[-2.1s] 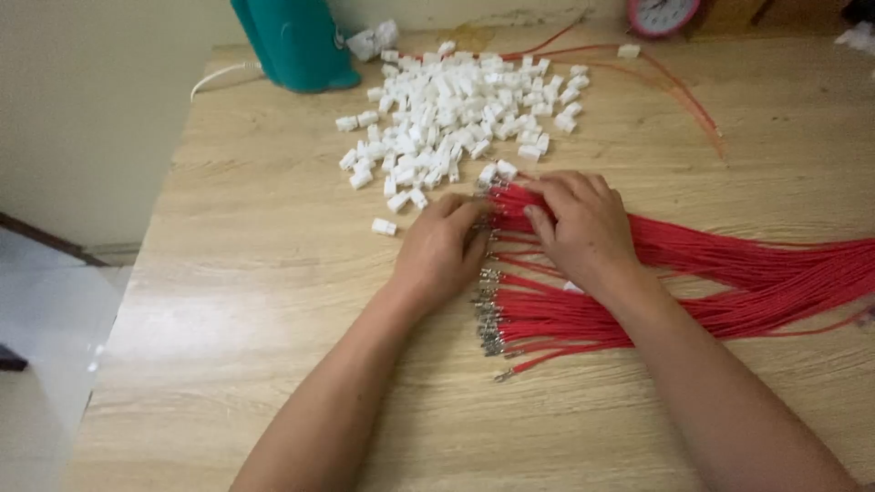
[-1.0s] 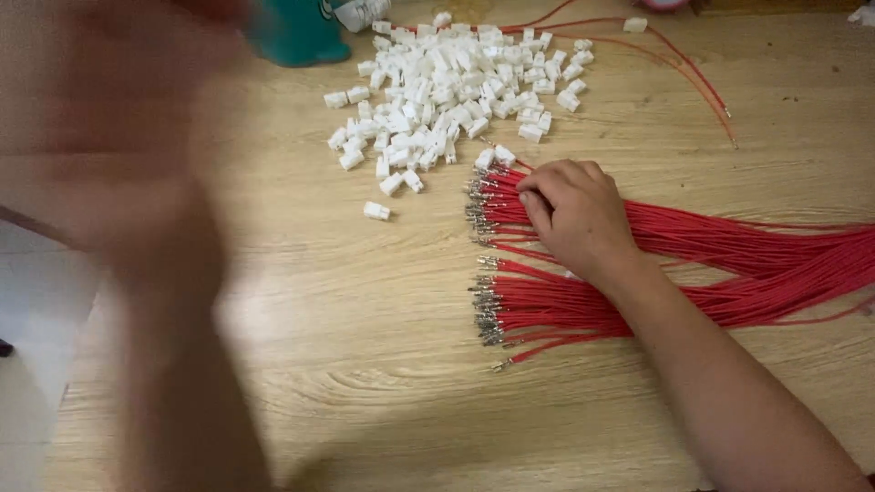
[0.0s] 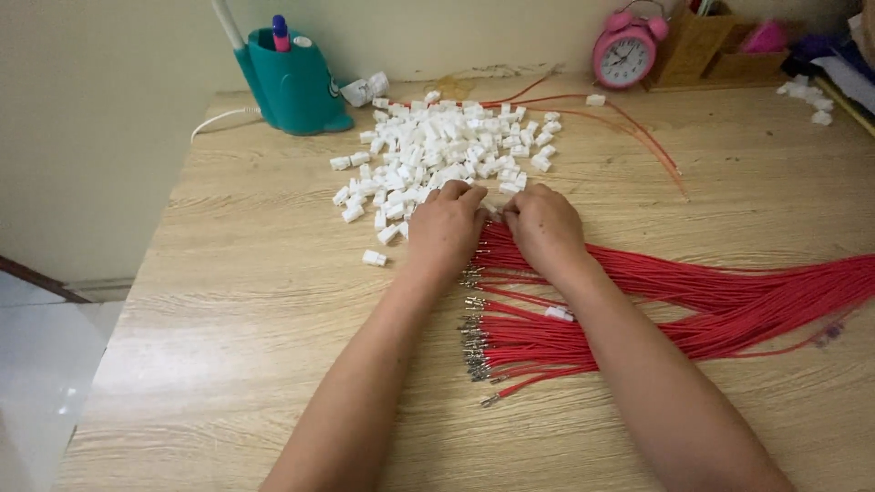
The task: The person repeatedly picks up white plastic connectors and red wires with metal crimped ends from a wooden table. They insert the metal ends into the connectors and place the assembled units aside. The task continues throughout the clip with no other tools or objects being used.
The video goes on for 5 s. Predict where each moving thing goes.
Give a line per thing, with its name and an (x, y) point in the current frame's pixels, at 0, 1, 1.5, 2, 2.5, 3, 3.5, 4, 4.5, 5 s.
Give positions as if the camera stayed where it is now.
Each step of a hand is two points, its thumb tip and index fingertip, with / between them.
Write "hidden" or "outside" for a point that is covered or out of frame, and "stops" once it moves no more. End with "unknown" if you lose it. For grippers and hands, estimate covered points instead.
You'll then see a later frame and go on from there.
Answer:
red wire with crimped end: (503, 212) (514, 170) (508, 166) (513, 175) (547, 158) (525, 177) (657, 250) (662, 247) (666, 243) (663, 239)
white plastic connector: (559, 314) (559, 314) (559, 314) (559, 314) (559, 314) (531, 245) (467, 174) (459, 186) (460, 191) hidden
left hand: (483, 210)/(483, 193) (477, 213)/(479, 198) (493, 216)/(487, 208) (489, 207)/(484, 201) (515, 253)/(518, 247) (531, 256)/(530, 241) (461, 179)/(462, 165) (459, 189)/(455, 177) (462, 194)/(465, 177) (470, 198)/(466, 191)
right hand: (508, 219)/(509, 214) (523, 179)/(522, 176) (518, 170)/(514, 170) (526, 178)/(518, 186) (555, 164)/(542, 172) (533, 181)/(523, 183) (504, 183)/(501, 187) (501, 191)/(497, 201) (495, 197)/(495, 207) (494, 201)/(494, 211)

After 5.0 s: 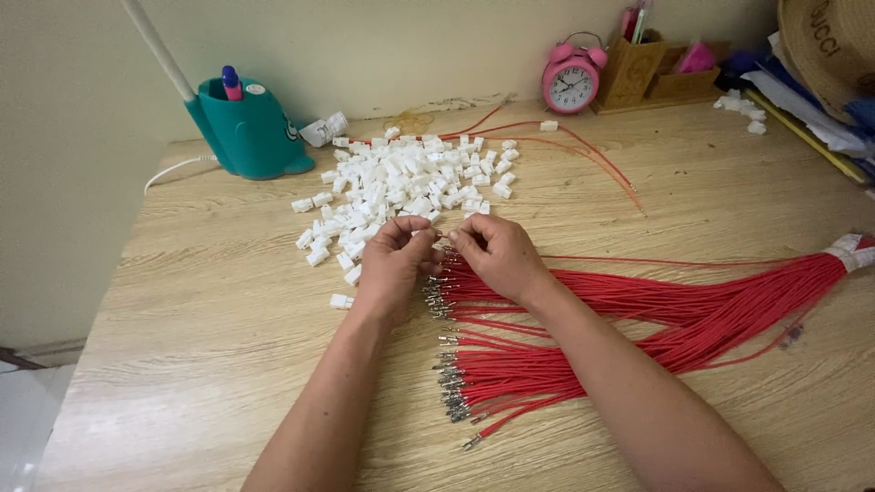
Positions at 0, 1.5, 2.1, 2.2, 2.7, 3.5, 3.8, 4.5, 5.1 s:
left hand: (433, 233)/(428, 226) (414, 223)/(414, 208) (416, 228)/(416, 208) (418, 229)/(416, 209) (419, 229)/(418, 209) (420, 229)/(419, 208) (426, 228)/(418, 208) (429, 228)/(420, 210) (417, 227)/(422, 210)

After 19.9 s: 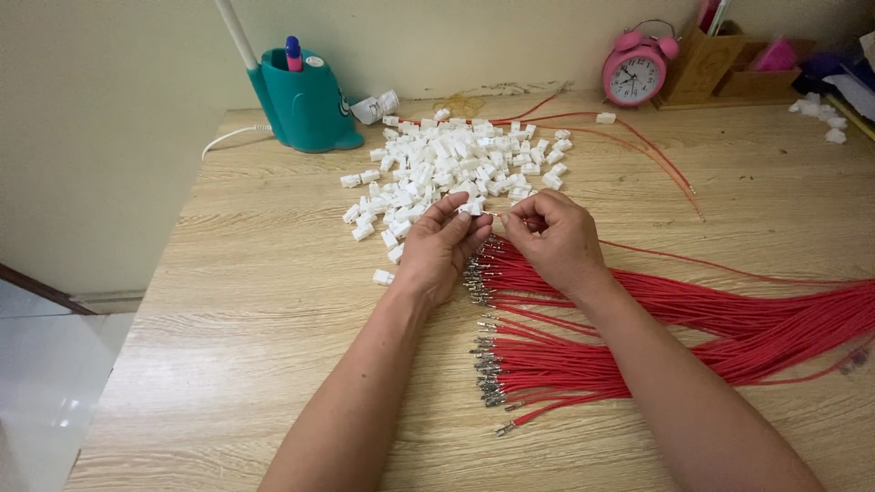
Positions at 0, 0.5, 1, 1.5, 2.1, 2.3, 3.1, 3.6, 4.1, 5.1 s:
red wire with crimped end: (670, 256) (670, 255) (670, 258) (671, 255) (675, 255) (673, 256) (677, 260) (695, 251) (635, 230) (634, 246)
red wire with white connector attached: (502, 122) (502, 122) (502, 122) (502, 122) (502, 122) (502, 122) (502, 122) (502, 122) (487, 106) (623, 79)
left hand: (467, 216)/(466, 196) (471, 218)/(470, 196) (476, 222)/(476, 198) (479, 221)/(479, 200) (485, 221)/(482, 197) (482, 219)/(480, 198) (478, 222)/(478, 204) (478, 221)/(478, 201) (477, 212)/(480, 200) (467, 225)/(470, 205)
right hand: (511, 219)/(515, 221) (513, 217)/(516, 223) (513, 218)/(516, 223) (508, 222)/(515, 228) (509, 219)/(511, 223) (508, 219)/(509, 224) (523, 205)/(524, 206) (473, 98)/(471, 93) (397, 120)/(417, 127) outside

